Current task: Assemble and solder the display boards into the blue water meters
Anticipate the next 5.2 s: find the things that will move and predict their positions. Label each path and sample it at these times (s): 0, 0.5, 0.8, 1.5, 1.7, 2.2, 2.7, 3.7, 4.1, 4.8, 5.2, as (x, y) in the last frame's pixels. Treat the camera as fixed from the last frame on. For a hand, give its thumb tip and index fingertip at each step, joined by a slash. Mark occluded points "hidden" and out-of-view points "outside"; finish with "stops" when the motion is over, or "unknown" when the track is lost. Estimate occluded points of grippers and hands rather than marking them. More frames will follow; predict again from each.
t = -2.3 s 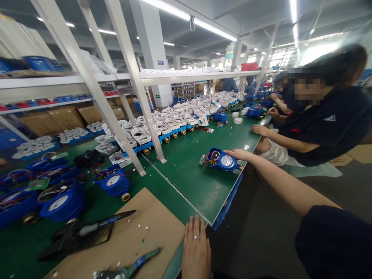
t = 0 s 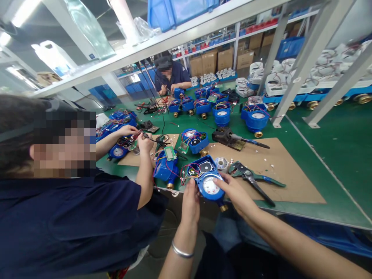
green wired display board: (189, 178) (177, 179) (176, 177) (182, 178) (185, 173) (217, 168) (205, 170) (208, 170) stops
left hand: (191, 179)/(197, 176) (177, 179)/(179, 174) (178, 180)/(181, 172) (185, 182)/(188, 176) (195, 184)/(192, 172) (221, 183)/(209, 163) (207, 175)/(202, 172) (209, 174)/(204, 172) stops
right hand: (214, 179)/(214, 173) (221, 175)/(217, 174) (230, 175)/(223, 172) (234, 177)/(231, 171) (238, 174)/(234, 165) (220, 169)/(216, 172) (226, 157)/(217, 155) (224, 164)/(221, 163) (221, 168)/(220, 170) stops

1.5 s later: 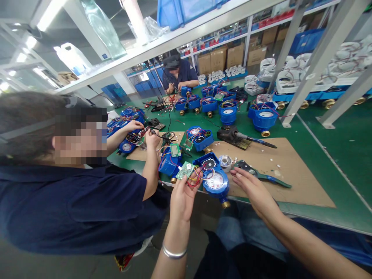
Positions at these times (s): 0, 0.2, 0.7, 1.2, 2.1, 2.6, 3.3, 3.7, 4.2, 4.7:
green wired display board: (185, 171) (188, 167) (219, 163) (207, 165) (211, 165) stops
left hand: (188, 175)/(191, 170) (197, 177)/(195, 166) (222, 178)/(211, 158) (209, 169)/(204, 167) stops
right hand: (237, 174)/(234, 168) (241, 170)/(237, 162) (221, 164)/(218, 167) (228, 153)/(219, 151) (226, 159)/(223, 159) (223, 163)/(222, 165) (223, 161)/(222, 164) (222, 161)/(221, 164) (220, 163)/(220, 165) (220, 164)/(220, 166)

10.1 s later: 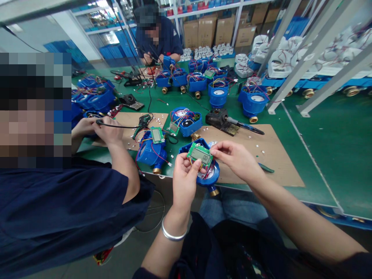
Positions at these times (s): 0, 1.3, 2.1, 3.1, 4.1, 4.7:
right hand: (211, 151)/(212, 155) (210, 151)/(209, 153) (209, 151)/(210, 152) (213, 147)/(205, 147) (211, 149)/(207, 152) (211, 146)/(202, 146)

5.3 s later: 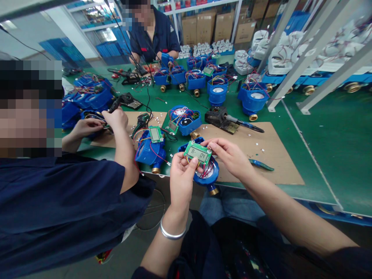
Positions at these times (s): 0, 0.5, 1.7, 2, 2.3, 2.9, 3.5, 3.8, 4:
right hand: (210, 144)/(201, 146) (208, 150)/(206, 154) (209, 155)/(204, 155) (210, 153)/(207, 150) (213, 149)/(210, 146) (212, 148)/(209, 150) (209, 148)/(207, 150) stops

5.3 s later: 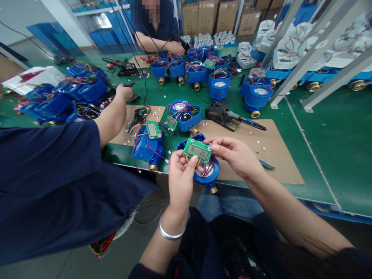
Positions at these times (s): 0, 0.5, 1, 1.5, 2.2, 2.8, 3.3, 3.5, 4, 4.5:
green wired display board: (198, 151) (198, 151) (198, 151) (198, 152) (198, 152) (198, 151) (202, 147) (210, 148) (234, 134) (234, 134)
left hand: (197, 156)/(191, 154) (197, 157)/(191, 155) (197, 157)/(191, 155) (197, 157)/(191, 155) (198, 156)/(192, 156) (197, 157)/(192, 155) (199, 153)/(190, 147) (202, 154)/(188, 140) (253, 169)/(257, 164) (252, 172)/(255, 170)
right hand: (212, 147)/(210, 152) (212, 147)/(212, 152) (213, 147)/(210, 150) (211, 148)/(209, 151) (208, 147)/(208, 150) (208, 146)/(207, 150) (236, 139)/(229, 139) (251, 142)/(239, 141) (269, 156)/(250, 147) (264, 162)/(248, 154)

